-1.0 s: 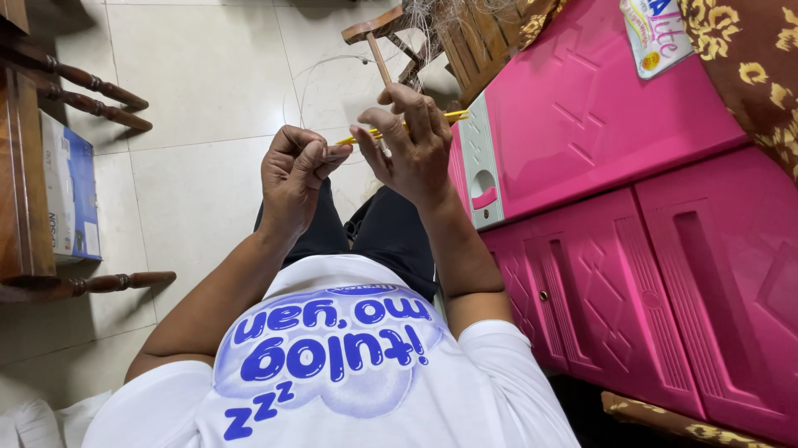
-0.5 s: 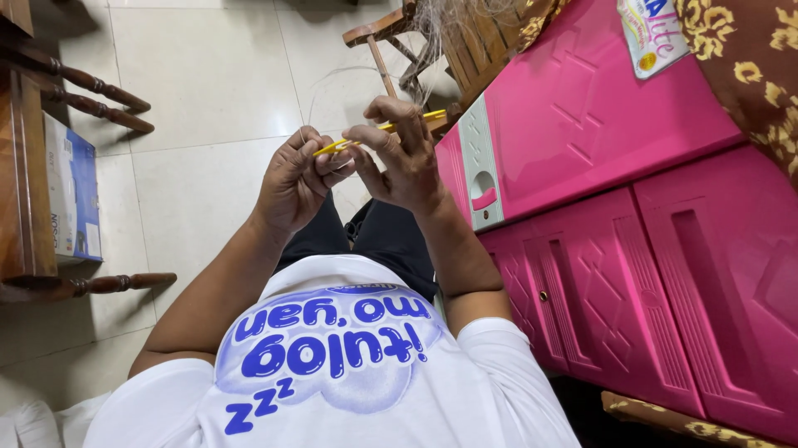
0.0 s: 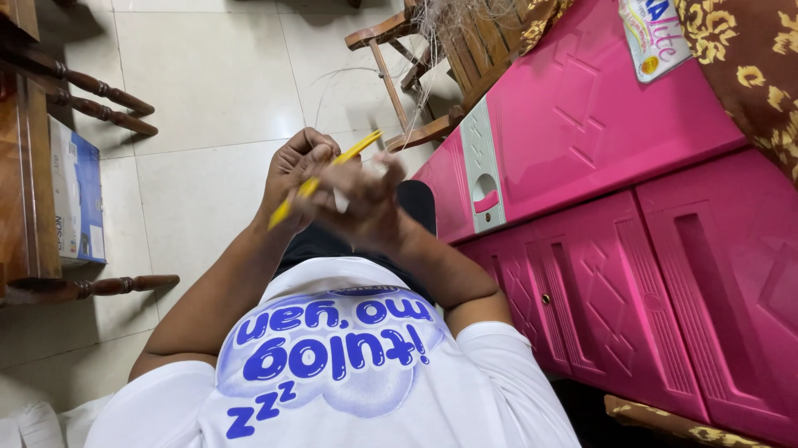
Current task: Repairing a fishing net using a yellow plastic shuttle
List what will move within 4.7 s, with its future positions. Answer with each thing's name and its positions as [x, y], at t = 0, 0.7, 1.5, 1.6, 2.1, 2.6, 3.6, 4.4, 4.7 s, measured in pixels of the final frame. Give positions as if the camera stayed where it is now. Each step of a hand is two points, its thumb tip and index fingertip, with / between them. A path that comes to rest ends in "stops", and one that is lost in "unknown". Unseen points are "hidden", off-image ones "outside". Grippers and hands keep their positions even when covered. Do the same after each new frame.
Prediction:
yellow plastic netting shuttle: [324, 178] [400, 241] [362, 275] [368, 248] [361, 170] [344, 191] [427, 215] [381, 270] [348, 271]
clear nylon fishing net: [318, 139] [312, 133] [344, 173] [341, 169] [338, 171] [339, 163] [332, 164] stops
left hand: [321, 147]/[323, 147] [305, 133]/[308, 131] [348, 182]/[337, 170] [340, 172]/[328, 163] [336, 171]/[329, 164] [342, 165]/[336, 162] [323, 163]/[335, 159] [329, 169]/[320, 169] [332, 170]/[317, 166]
right hand: [321, 192]/[295, 193] [373, 233]/[365, 220] [357, 287]/[324, 247] [379, 255]/[336, 227] [362, 167]/[357, 162] [344, 200]/[340, 201] [415, 208]/[409, 199] [357, 259]/[345, 258] [337, 275]/[312, 247]

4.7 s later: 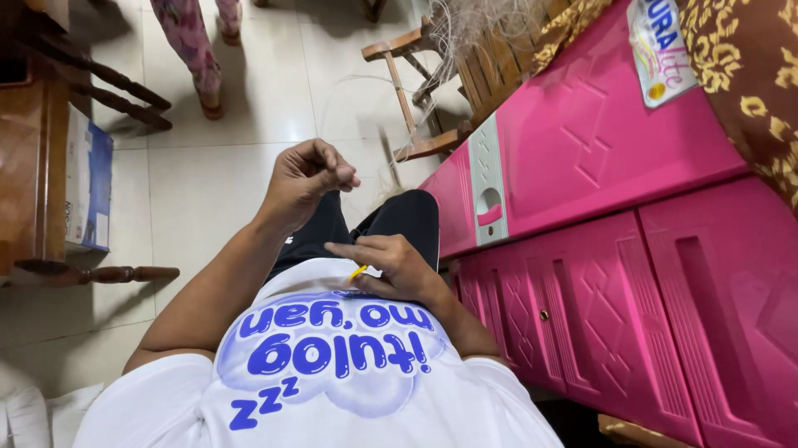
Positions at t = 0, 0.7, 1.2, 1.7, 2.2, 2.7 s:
yellow plastic netting shuttle: [359, 271] [383, 179] [406, 176] [498, 236] [380, 148] [365, 176]
clear nylon fishing net: [349, 172] [341, 163] [340, 161] [335, 150] [346, 164] [341, 163]
left hand: [349, 173]/[334, 169] [340, 161]/[323, 161] [345, 161]/[326, 163] [343, 154]/[324, 156] [354, 167]/[335, 167] [359, 181]/[345, 175]
right hand: [348, 274]/[325, 245] [382, 184]/[397, 180] [398, 179]/[395, 170] [514, 233]/[514, 242] [387, 149]/[385, 142] [355, 178]/[353, 171]

